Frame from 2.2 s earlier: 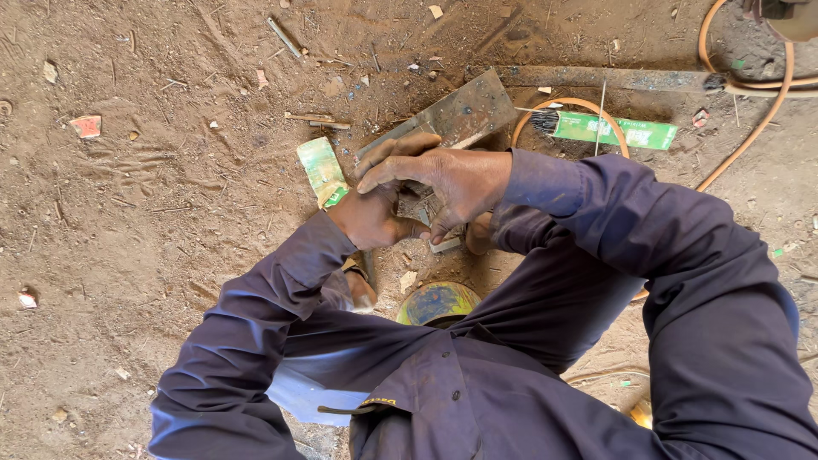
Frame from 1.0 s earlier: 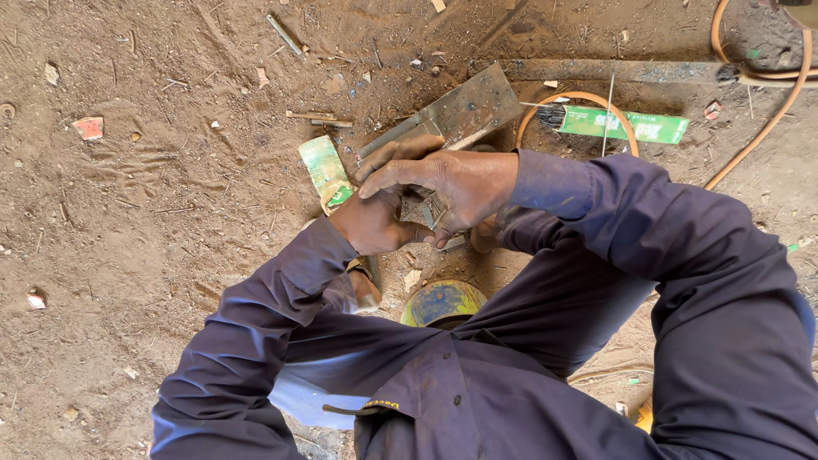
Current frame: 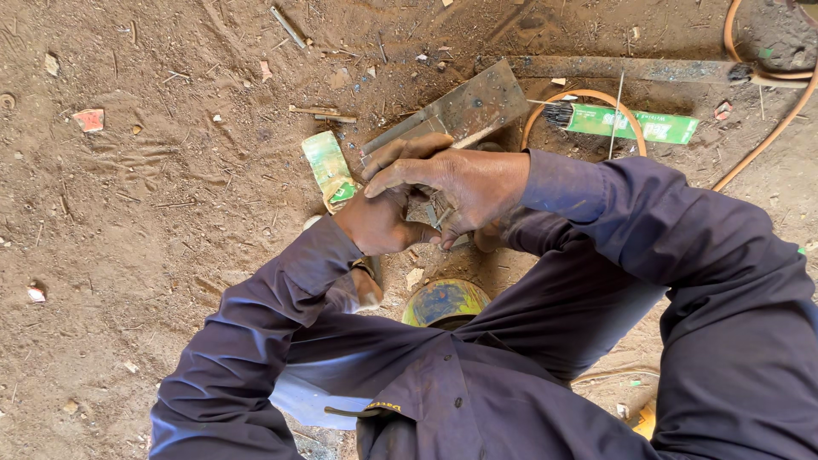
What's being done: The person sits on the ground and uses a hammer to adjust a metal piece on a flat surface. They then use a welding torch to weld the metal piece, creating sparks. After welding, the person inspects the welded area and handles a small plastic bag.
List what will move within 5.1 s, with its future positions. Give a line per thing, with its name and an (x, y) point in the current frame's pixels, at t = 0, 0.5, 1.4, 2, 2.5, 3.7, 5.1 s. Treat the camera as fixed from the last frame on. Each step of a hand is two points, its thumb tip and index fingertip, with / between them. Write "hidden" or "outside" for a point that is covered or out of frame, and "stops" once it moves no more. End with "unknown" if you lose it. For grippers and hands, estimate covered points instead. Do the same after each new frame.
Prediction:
left hand: (442, 245)/(448, 142) (443, 244)/(448, 151) (441, 247)/(444, 147) (439, 245)/(445, 147) (442, 241)/(446, 146) (437, 237)/(450, 140) (394, 199)/(396, 145)
right hand: (451, 258)/(368, 194) (449, 261)/(373, 197) (448, 265)/(369, 197) (445, 256)/(372, 194) (450, 257)/(376, 194) (439, 239)/(376, 184) (424, 198)/(397, 137)

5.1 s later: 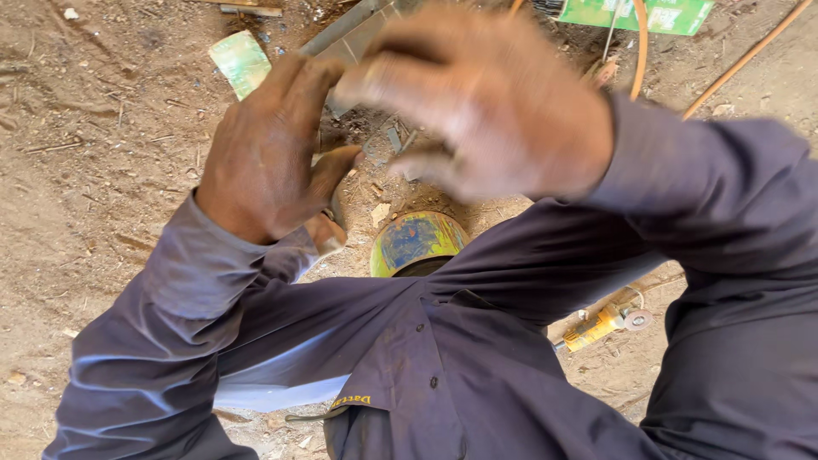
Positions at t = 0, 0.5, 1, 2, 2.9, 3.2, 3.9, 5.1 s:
left hand: (346, 161)/(339, 79) (329, 187)/(332, 102) (367, 183)/(368, 99) (343, 195)/(331, 112) (341, 201)/(342, 116) (346, 190)/(355, 113) (301, 154)/(283, 88) (257, 138)/(259, 81)
right hand: (389, 178)/(335, 89) (468, 274)/(442, 242) (434, 218)/(409, 186) (430, 150)/(410, 88) (363, 77)/(354, 41) (343, 68)/(355, 52) (345, 78)/(346, 64) (334, 46)/(305, 7)

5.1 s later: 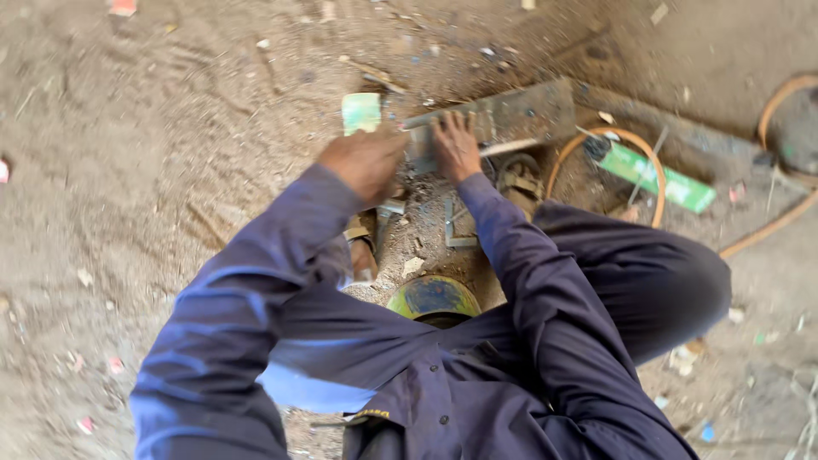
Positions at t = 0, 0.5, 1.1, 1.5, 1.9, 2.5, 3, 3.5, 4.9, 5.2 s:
clear yellowish plastic bag: (362, 115) (362, 115) (362, 115) (362, 115) (362, 115) (362, 115) (362, 115) (362, 115) (468, 88) (432, 85)
green cardboard packet piece: (362, 114) (362, 114) (362, 114) (362, 114) (362, 114) (362, 114) (362, 114) (362, 114) (454, 82) (412, 78)
left hand: (387, 178)/(403, 143) (488, 68)/(467, 28) (491, 28)/outside (464, 4)/outside (439, 117)/(438, 95) (424, 173)/(425, 136) (437, 185)/(438, 130) (431, 189)/(431, 137) (384, 69)/(390, 67) (397, 146)/(394, 131)
right hand: (442, 145)/(431, 116) (484, 101)/(500, 80) (467, 95)/(483, 84) (471, 32)/(485, 25) (458, 132)/(460, 114) (430, 238)/(426, 220) (396, 203)/(393, 184) (411, 164)/(413, 162) (432, 139)/(437, 166) (434, 138)/(426, 153)

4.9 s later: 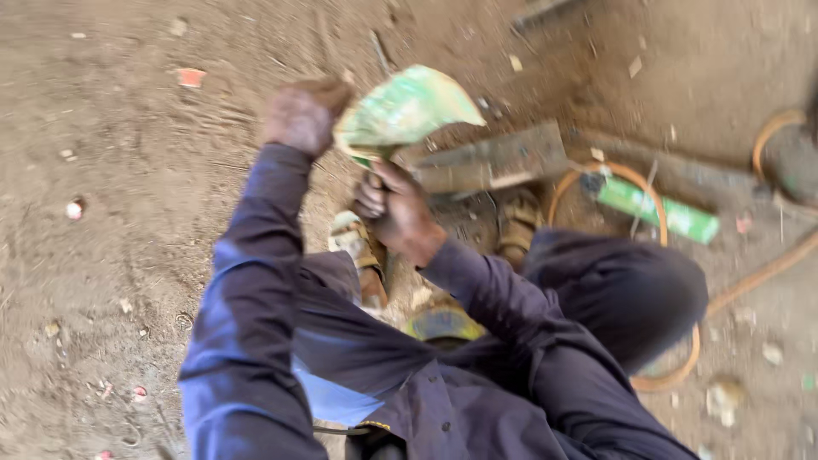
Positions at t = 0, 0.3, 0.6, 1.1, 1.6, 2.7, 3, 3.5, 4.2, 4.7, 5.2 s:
clear yellowish plastic bag: (403, 112) (383, 111) (397, 130) (406, 127) hidden (387, 110) (390, 107) (364, 96) (375, 128) (342, 123) (228, 162)
green cardboard packet piece: (406, 110) (380, 107) (403, 131) (410, 134) (325, 282) (412, 130) (409, 130) (407, 120) (412, 154) (405, 139) (529, 106)
left hand: (337, 99)/(344, 97) (353, 167)/(350, 154) (371, 150)/(376, 132) (362, 125)/(381, 107) unknown
right hand: (376, 158)/(383, 183) (386, 159)/(379, 173) (416, 132)/(411, 148) (417, 135)/(407, 155) (314, 275)/(318, 297) (414, 138)/(426, 150) (421, 142)/(429, 149) (491, 103)/(492, 107) (425, 150)/(424, 106) (436, 137)/(440, 128) (570, 90)/(568, 95)

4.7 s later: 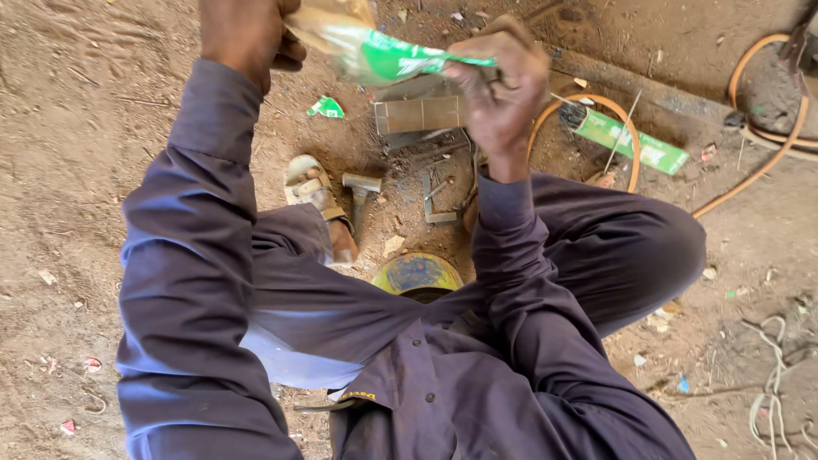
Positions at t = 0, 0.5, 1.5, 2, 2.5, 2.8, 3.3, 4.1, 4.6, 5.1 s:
clear yellowish plastic bag: (330, 26) (167, 68) (100, 117) stops
green cardboard packet piece: (406, 57) (554, 29) (413, 104) (413, 104) (410, 123) (412, 125) (401, 136) outside (574, 157) (497, 230)
rectangular metal piece with chalk marks: (421, 115) (421, 115) (421, 115) (421, 115) (401, 118) (402, 123) (384, 121) outside (669, 126) (517, 169)
left hand: outside/(297, 10) (160, 3)/(153, 9) (273, 61)/(247, 29) (281, 69)/(257, 34) (282, 61)/(263, 33) (293, 62)/(276, 38) (296, 49)/(280, 31) outside (583, 203)/(609, 117) (512, 261)/(514, 204)
right hand: (448, 59)/(453, 47) (610, 12)/(604, 19) (431, 133)/(421, 87) (431, 121)/(417, 82) (417, 130)/(420, 112) (417, 127)/(423, 111) (389, 131)/(393, 132) outside (561, 145)/(555, 106) (485, 228)/(482, 214)

